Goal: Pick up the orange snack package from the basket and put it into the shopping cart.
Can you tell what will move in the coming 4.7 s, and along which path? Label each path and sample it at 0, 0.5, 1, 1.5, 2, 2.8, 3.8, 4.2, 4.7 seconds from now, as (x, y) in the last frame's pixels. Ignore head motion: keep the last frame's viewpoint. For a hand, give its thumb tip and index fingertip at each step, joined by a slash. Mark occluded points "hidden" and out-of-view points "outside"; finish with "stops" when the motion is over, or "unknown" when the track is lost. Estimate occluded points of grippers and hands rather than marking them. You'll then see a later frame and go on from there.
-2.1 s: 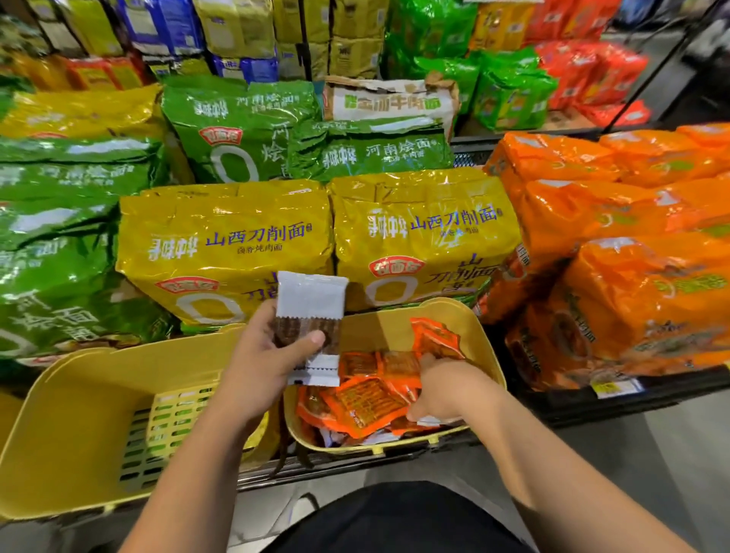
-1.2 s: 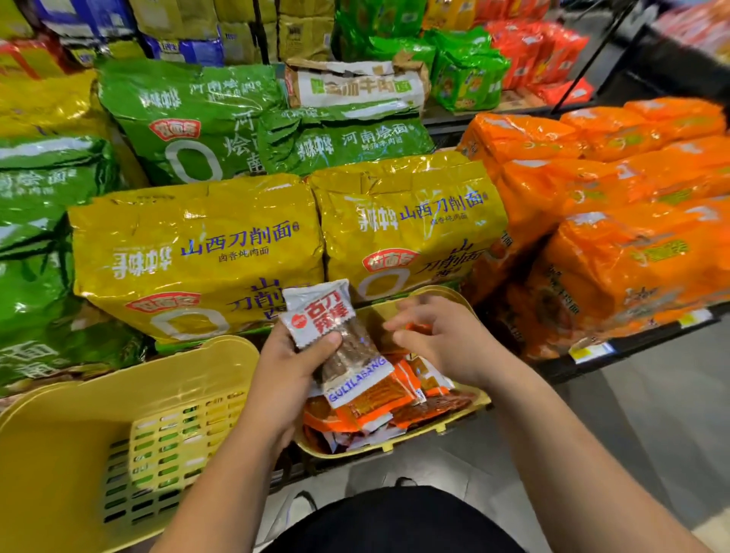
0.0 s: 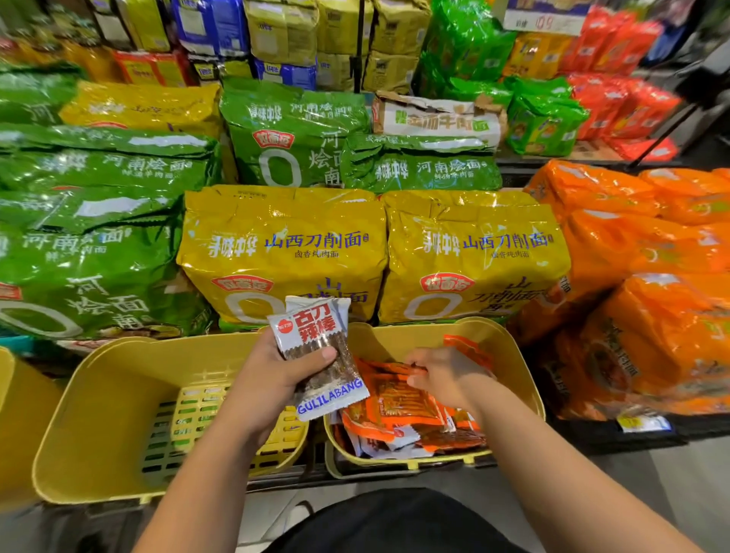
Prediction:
white Gulilabang snack packets: (318, 358) (331, 358) (323, 359) (324, 369) (335, 440) outside hidden hidden hidden
orange snack packets: (399, 400) (390, 408) (400, 389) (425, 378) (436, 389) outside outside outside outside
left hand: (333, 355)/(324, 327) (347, 356)/(339, 328) (336, 359)/(331, 329) (337, 367)/(330, 337) (351, 437)/(333, 399) outside unknown
right hand: (410, 373)/(404, 358) (405, 422)/(392, 373) (412, 375)/(399, 348) (442, 378)/(435, 334) (445, 379)/(423, 351) outside outside unknown

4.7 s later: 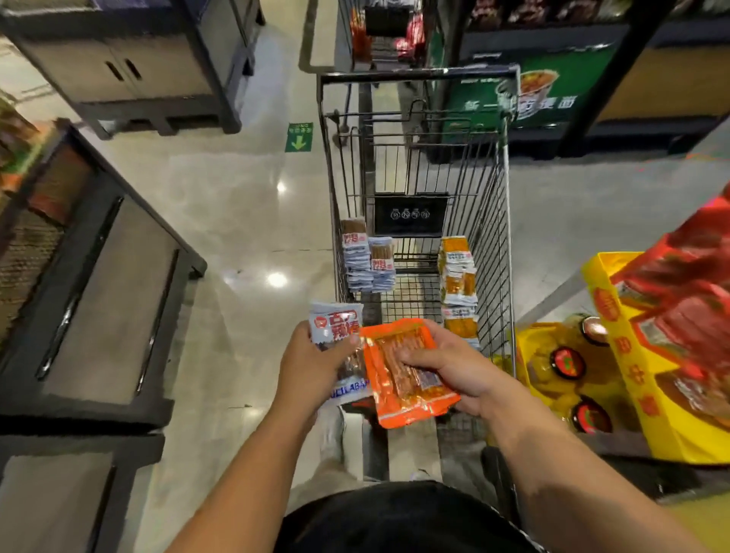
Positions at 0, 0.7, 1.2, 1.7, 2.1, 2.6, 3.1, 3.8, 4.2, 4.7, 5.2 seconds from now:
white Gulilabang snack packets: (340, 352) (334, 271) (341, 284) (340, 285) (340, 284) (349, 276) (393, 255) (383, 246) stops
orange snack packets: (407, 372) (402, 350) (378, 379) (367, 382) stops
left hand: (355, 338)/(339, 323) (342, 264)/(333, 253) (348, 277)/(336, 267) (349, 276)/(335, 267) (350, 277)/(336, 267) (356, 266)/(342, 256) (366, 220)/(354, 212) (336, 231)/(331, 228) stops
right hand: (397, 359)/(394, 335) (394, 334)/(415, 305) (378, 358)/(370, 341) (366, 361)/(370, 342) (367, 355)/(369, 338) (401, 286)/(394, 291) (399, 262)/(399, 260) (389, 249)/(395, 240) (392, 251)/(400, 253) (408, 260)/(394, 280) (407, 284)/(407, 285)

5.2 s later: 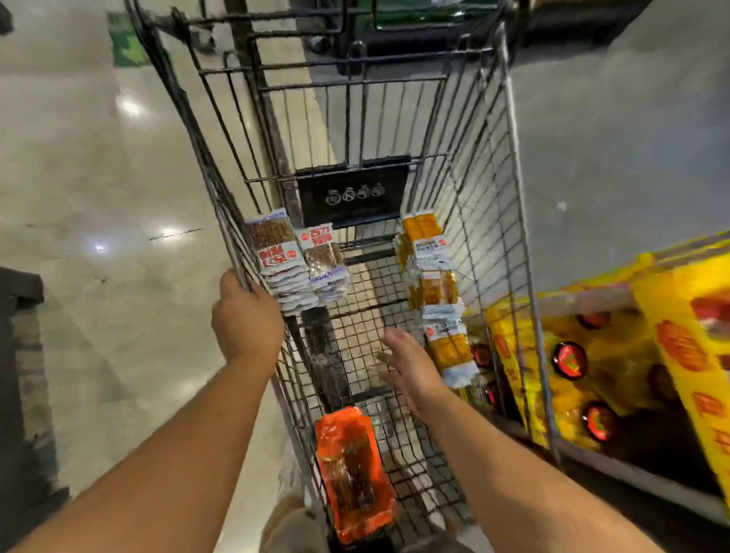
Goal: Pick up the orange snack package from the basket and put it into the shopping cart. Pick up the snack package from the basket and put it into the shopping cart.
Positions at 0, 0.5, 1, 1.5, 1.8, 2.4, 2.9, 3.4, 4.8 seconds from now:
left hand: (250, 283)/(242, 275) (309, 387)/(277, 316) outside unknown
right hand: (385, 336)/(384, 332) (466, 517)/(494, 447) outside unknown

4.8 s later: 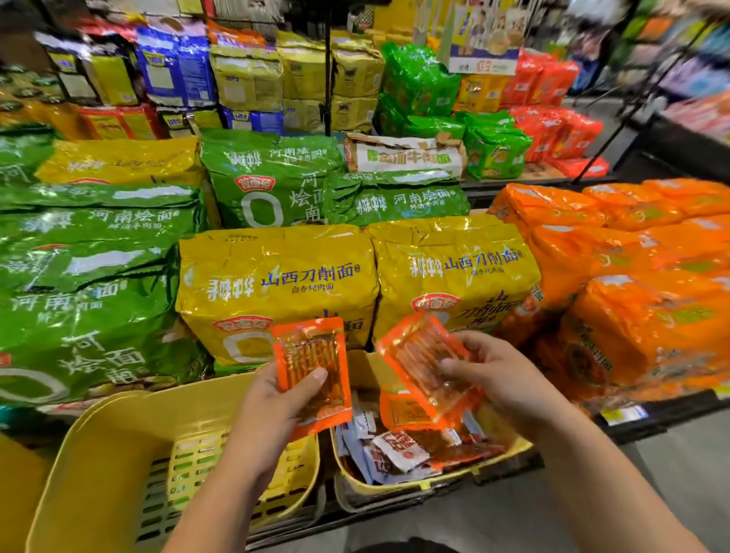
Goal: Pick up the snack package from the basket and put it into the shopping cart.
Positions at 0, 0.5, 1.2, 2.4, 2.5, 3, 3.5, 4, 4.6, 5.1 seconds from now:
orange snack packets: (311, 376) (330, 400) (319, 396) (283, 398) (278, 401) (293, 402) (302, 394) (326, 384) (337, 429) outside
white Gulilabang snack packets: (413, 448) (413, 448) (413, 448) (431, 436) (425, 422) (378, 413) (382, 405) (415, 376) (438, 406) (398, 481)
left hand: (323, 373)/(326, 357) (338, 396)/(327, 365) (316, 368)/(325, 359) (295, 402)/(280, 368) (290, 406)/(273, 372) (304, 407)/(287, 373) (314, 398)/(301, 366) (339, 388)/(321, 357) (359, 438)/(332, 407) outside
right hand: (437, 372)/(430, 349) (410, 413)/(417, 404) (425, 376)/(427, 361) (421, 426)/(414, 409) (410, 405)/(409, 392) (379, 441)/(375, 385) (386, 413)/(386, 381) (430, 372)/(422, 339) (418, 400)/(401, 371) (363, 469)/(348, 438)

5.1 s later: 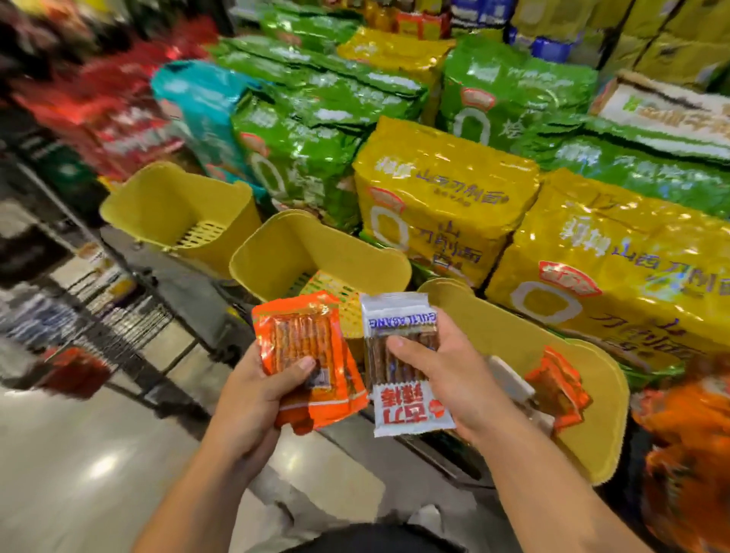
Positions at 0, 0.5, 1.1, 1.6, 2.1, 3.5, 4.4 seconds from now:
orange snack packets: (307, 360) outside outside outside outside outside outside
white Gulilabang snack packets: (405, 364) (121, 379) outside outside outside (5, 274) outside
left hand: (327, 364)/(315, 339) outside/(7, 383) outside outside outside outside outside
right hand: (389, 338)/(394, 312) (100, 354)/(114, 333) outside outside outside (5, 276)/(11, 271) outside/(17, 275)

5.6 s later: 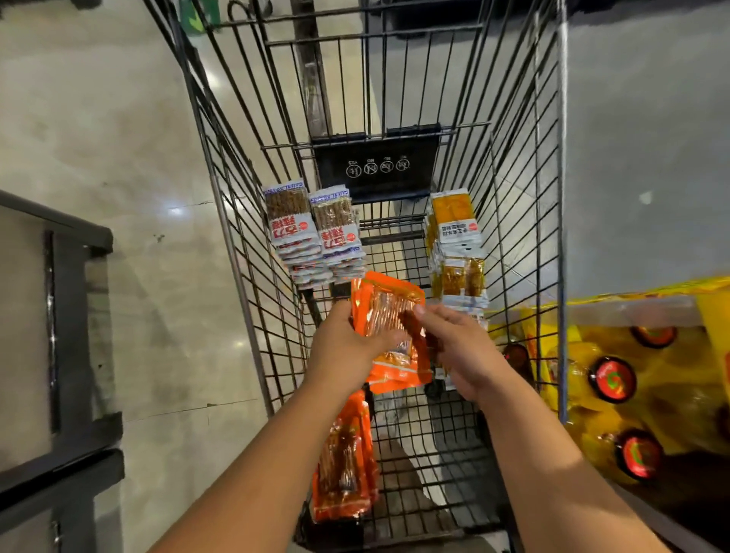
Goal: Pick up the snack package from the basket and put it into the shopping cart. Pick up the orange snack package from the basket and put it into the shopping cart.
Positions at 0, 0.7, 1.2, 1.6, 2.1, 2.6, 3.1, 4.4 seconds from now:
orange snack packets: (390, 332) (372, 411) (339, 446) (340, 460) (342, 459) (342, 461) (328, 501) hidden
left hand: (407, 333)/(382, 311) (282, 314)/(242, 292) (275, 319)/(254, 300) (276, 322)/(254, 303) (275, 322)/(256, 304) (275, 321)/(252, 301) (291, 357)/(233, 299) unknown
right hand: (414, 308)/(403, 318) (370, 404)/(380, 373) (335, 443)/(332, 386) (329, 466)/(318, 422) (328, 440)/(328, 402) (336, 422)/(339, 395) (386, 446)/(405, 412) unknown

